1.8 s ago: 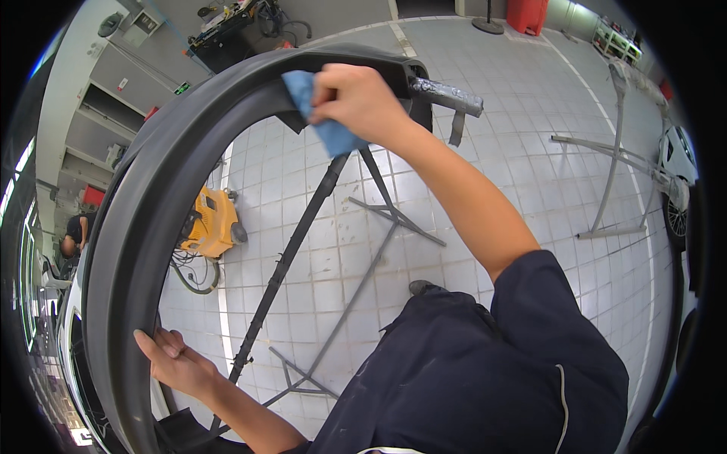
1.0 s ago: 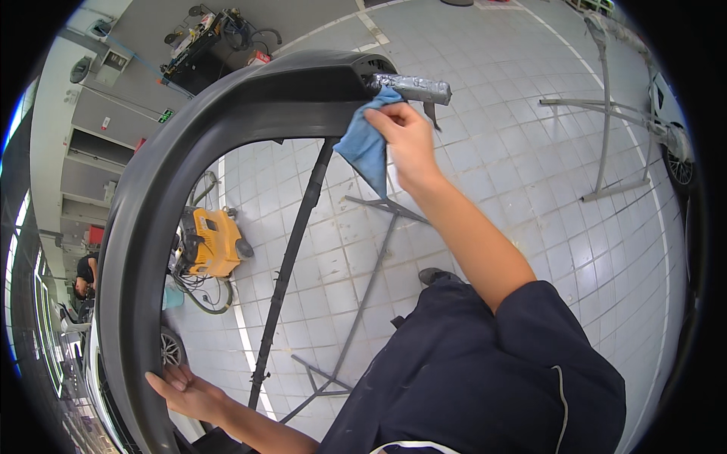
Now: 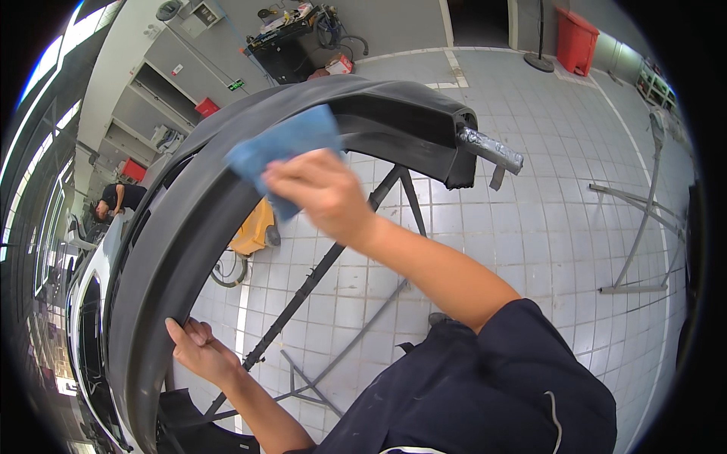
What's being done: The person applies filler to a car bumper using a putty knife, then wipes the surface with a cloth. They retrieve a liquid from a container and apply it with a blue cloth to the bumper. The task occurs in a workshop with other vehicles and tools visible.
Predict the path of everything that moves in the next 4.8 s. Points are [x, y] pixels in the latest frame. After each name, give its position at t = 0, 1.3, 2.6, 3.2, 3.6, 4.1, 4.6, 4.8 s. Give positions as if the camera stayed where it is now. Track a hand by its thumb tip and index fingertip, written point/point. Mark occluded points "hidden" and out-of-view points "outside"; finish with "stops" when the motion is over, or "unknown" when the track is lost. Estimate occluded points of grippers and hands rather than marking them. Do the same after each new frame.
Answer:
blue wiping cloth: [284, 150] [142, 416] outside outside outside outside [125, 405] [123, 343]
left hand: [167, 323]/[190, 330] [335, 442]/[338, 436] outside outside outside outside outside outside
right hand: [299, 182]/[286, 173] [157, 422]/[147, 427] outside outside outside outside [142, 412]/[122, 404] [137, 354]/[117, 335]

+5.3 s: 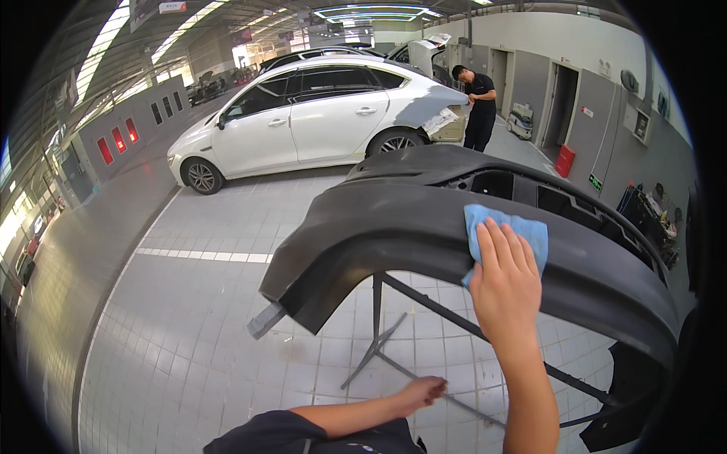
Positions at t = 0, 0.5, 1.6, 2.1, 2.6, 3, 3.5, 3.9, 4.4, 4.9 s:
blue wiping cloth: [505, 238] [656, 307] hidden outside [650, 382] [610, 447] hidden [653, 337] [664, 297] [657, 251]
left hand: [435, 378]/[440, 385] [553, 382]/[553, 383] [638, 413]/[636, 401] [595, 434]/[590, 428] [608, 443]/[607, 432] outside [580, 423]/[576, 423] [661, 337]/[658, 326] [670, 294]/[671, 281] [651, 260]/[648, 256]
right hand: [490, 268]/[489, 230] [658, 322]/[661, 301] unknown

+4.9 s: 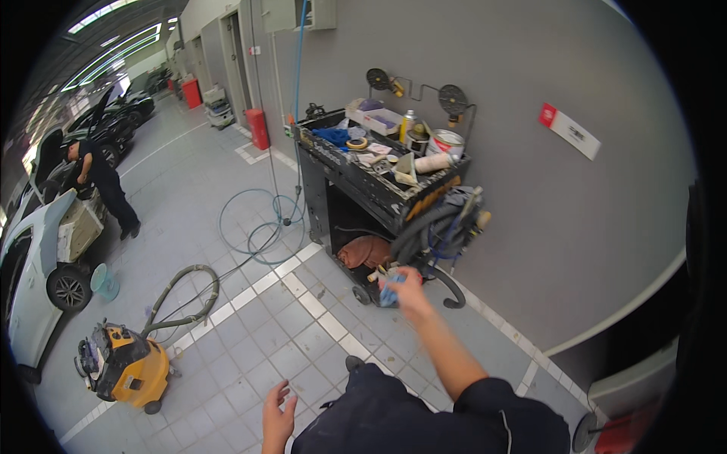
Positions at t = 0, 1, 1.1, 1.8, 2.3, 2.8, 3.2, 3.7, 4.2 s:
blue wiping cloth: [391, 287] [403, 161] stops
left hand: [296, 400]/[286, 383] [329, 370]/[305, 367] [329, 385]/[307, 387] outside outside outside/[266, 452] [322, 401]/[305, 403] [325, 404]/[323, 408] [329, 407]/[326, 404]
right hand: [389, 278]/[394, 272] [295, 316]/[291, 320] [301, 371]/[295, 376] [225, 432]/[228, 447] [263, 443]/outside [296, 452]/outside [289, 442]/[315, 445] [305, 449]/[325, 446] [309, 453]/outside

